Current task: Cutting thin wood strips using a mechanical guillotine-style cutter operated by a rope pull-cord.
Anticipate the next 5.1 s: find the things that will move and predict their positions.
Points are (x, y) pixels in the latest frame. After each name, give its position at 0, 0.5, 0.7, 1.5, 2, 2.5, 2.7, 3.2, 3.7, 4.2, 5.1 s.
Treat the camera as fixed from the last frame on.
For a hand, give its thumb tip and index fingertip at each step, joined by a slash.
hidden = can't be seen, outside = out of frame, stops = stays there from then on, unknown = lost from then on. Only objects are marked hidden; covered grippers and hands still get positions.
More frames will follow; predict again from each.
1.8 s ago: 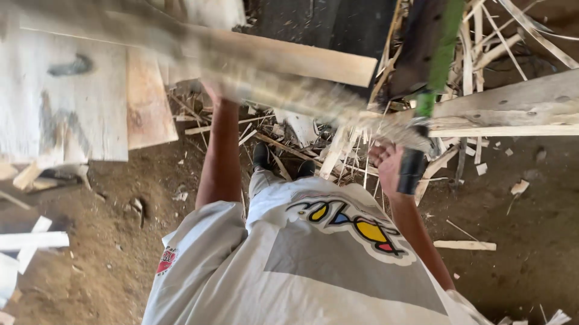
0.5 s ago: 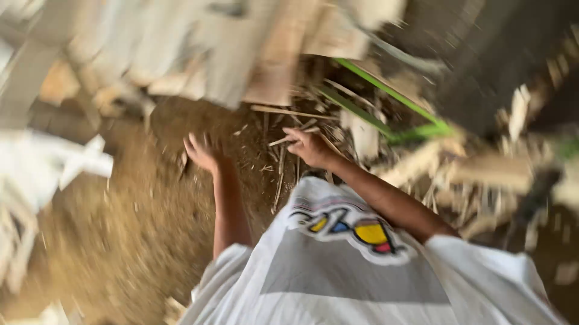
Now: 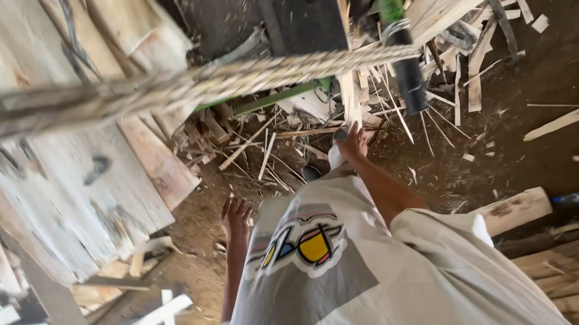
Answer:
long tapered split veneer strip: hidden hidden outside outside outside outside outside outside (322, 24) (357, 6) (348, 31)
green cutter blade arm with black handle: (391, 14) (391, 14) (391, 14) (391, 14) (391, 14) (391, 14) (391, 14) (391, 14) (391, 14) outside outside
braided rope: (208, 86) (208, 86) (208, 86) (208, 86) (208, 86) (208, 86) (208, 86) (208, 86) (208, 86) (208, 86) (249, 198)
left hand: (231, 201)/(227, 194) (259, 181)/(254, 175) (279, 153)/(276, 151) (464, 2)/outside outside outside outside outside (327, 70)/(324, 68) (350, 62)/(348, 35) (349, 87)/(329, 72)
right hand: (334, 139)/(357, 118) (367, 146)/(367, 139) (412, 133)/(414, 119) (503, 115)/(502, 95) (499, 95)/(506, 62) (411, 72)/(413, 37) (388, 91)/(392, 57) (380, 103)/(382, 58) (484, 67)/(490, 45) (453, 144)/(445, 114) (450, 136)/(449, 111)

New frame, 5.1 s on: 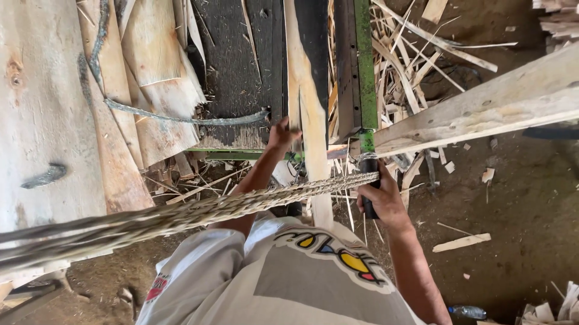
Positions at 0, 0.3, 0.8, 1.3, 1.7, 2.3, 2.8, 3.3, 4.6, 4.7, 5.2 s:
long tapered split veneer strip: (304, 86) (305, 88) (306, 82) (310, 84) (319, 90) (315, 99) (312, 102) (302, 99) (183, 128) (189, 124) (166, 119)
green cutter blade arm with black handle: (362, 59) (354, 57) (342, 50) (336, 72) (338, 84) (337, 94) (332, 106) (332, 96) (332, 100) (343, 99) (342, 102)
braided rope: (194, 214) (206, 238) (192, 222) (261, 247) (205, 253) (257, 242) (234, 252) (265, 236) (320, 254) (354, 250) (198, 264)
left hand: (299, 130)/(285, 114) (301, 135)/(299, 124) (304, 126)/(301, 117) (309, 129)/(306, 120) (309, 126)/(304, 120) (308, 110)/(298, 103) (303, 100)/(295, 90) (297, 84)/(296, 77) (257, 107)/(260, 112) (262, 105)/(262, 107) (258, 101)/(259, 103)
right hand: (357, 185)/(362, 166) (365, 187)/(368, 163) (355, 178)/(358, 160) (349, 185)/(357, 164) (340, 187)/(351, 164) (346, 183)/(359, 162) (340, 180)/(345, 176) (334, 183)/(346, 170) (349, 196)/(353, 180) (359, 193)/(362, 179) (347, 194)/(350, 180)

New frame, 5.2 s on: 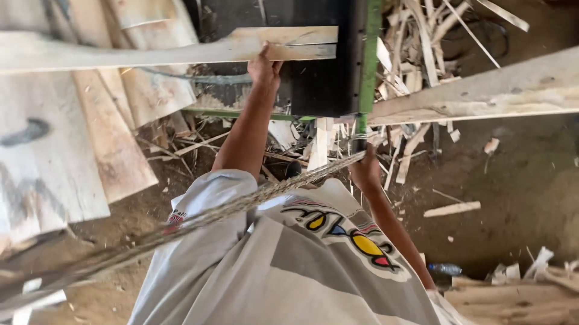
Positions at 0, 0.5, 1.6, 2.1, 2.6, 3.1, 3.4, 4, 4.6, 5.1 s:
long tapered split veneer strip: (154, 55) (160, 104) outside hidden hidden hidden hidden hidden hidden hidden
wide knotted veneer sheet: (32, 108) (32, 108) (32, 108) (32, 108) (32, 108) outside outside outside outside (76, 11)
green cutter blade arm with black handle: (369, 54) outside stops
braided rope: (194, 223) outside hidden hidden hidden hidden hidden hidden hidden hidden
left hand: (265, 45)/(265, 47) (265, 121)/(270, 115) outside (141, 270)/(144, 268) outside outside outside outside outside/(11, 192) outside/(9, 196)
right hand: (356, 160)/(361, 146) (330, 138)/(336, 124) outside (131, 254)/(130, 245) (98, 189)/(97, 177) (119, 151)/(134, 132) (107, 144)/(120, 139) (56, 149)/(74, 132) (68, 153)/(89, 139) (80, 157)/(110, 141)

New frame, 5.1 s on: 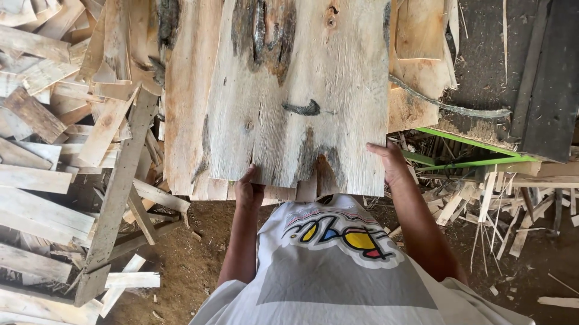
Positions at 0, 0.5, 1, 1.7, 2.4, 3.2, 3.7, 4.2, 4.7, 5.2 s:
wide knotted veneer sheet: (303, 50) (353, 30) (352, 27) (287, 33) (287, 42) (353, 14) outside (361, 55) (339, 37) (321, 35)
left hand: (250, 167)/(256, 163) (300, 161)/(308, 160) (247, 135)/(269, 126) (257, 141)/(255, 139) (252, 135)/(252, 135) (270, 78)/(265, 58) (270, 24)/outside (341, 111)/(339, 111) (317, 99)/(325, 104) (281, 89)/(287, 89)
right hand: (367, 145)/(374, 141) (392, 104)/(393, 79) (262, 147)/(272, 139) (392, 131)/(416, 114) (404, 120)/(409, 117) (405, 149)/(423, 151) (364, 193)/(355, 186) (368, 177)/(362, 170) (408, 78)/(400, 81) (399, 52)/(394, 56)

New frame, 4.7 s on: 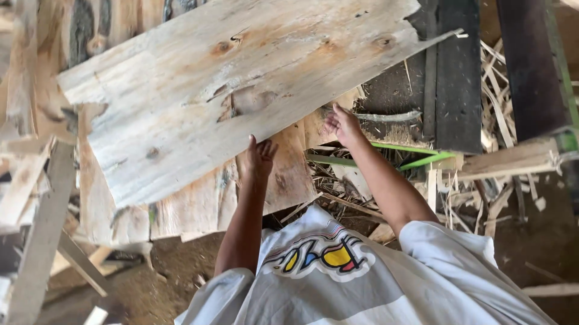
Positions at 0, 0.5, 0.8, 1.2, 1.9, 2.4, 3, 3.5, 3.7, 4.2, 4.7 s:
wide knotted veneer sheet: (249, 81) (235, 83) (259, 83) (252, 85) (271, 86) (264, 96) (269, 106) (278, 101) (282, 95) (299, 81) (321, 60)
green cutter blade arm with black handle: (547, 68) (547, 68) (547, 68) (547, 68) (547, 68) (547, 68) (547, 68) (547, 68) (547, 68) (547, 68) outside
left hand: (252, 137)/(266, 138) (214, 132)/(224, 130) (211, 125)/(217, 120) (219, 132)/(224, 129) (227, 130)/(231, 125) (211, 143)/(215, 138) (212, 156)/(217, 151) (242, 132)/(248, 127) (253, 131)/(258, 127) (325, 132)/(326, 130) (351, 111)/(350, 112)
right hand: (334, 105)/(331, 107) (322, 81)/(320, 85) (333, 94)/(331, 94) (324, 107)/(323, 109) (328, 128)/(329, 130) (330, 136)/(326, 134) (338, 133)/(331, 134) (341, 133)/(334, 129) (349, 136)/(341, 135) (454, 185)/(439, 178) (531, 197)/(535, 177)

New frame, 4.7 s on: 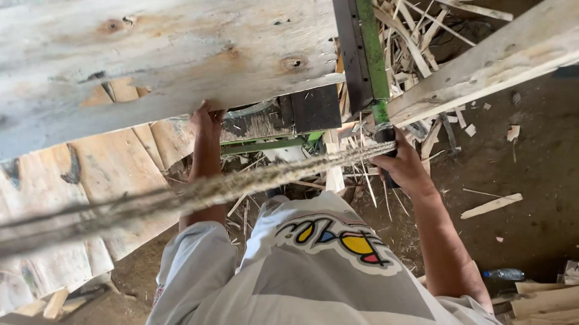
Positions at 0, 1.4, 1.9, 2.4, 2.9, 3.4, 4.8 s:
wide knotted veneer sheet: (136, 54) (146, 55) (136, 59) (141, 58) (143, 59) (138, 62) (98, 90)
green cutter blade arm with black handle: (366, 50) (375, 55) (354, 58) (357, 61) (361, 65) (354, 63) outside
braided rope: (208, 191) (228, 221) (209, 211) (200, 197) (254, 236) (205, 237) (173, 117)
left hand: (205, 100)/(208, 100) (215, 91)/(210, 96) (208, 92)/(211, 95) (207, 90)/(210, 95) (205, 92)/(208, 100) (200, 102)/(197, 109) (68, 80)/outside
right hand: (370, 156)/(378, 130) (386, 153)/(408, 134) (358, 166)/(364, 155) (362, 162)/(368, 146) (370, 149)/(373, 143) (366, 163)/(367, 155) (243, 117)/(243, 103)

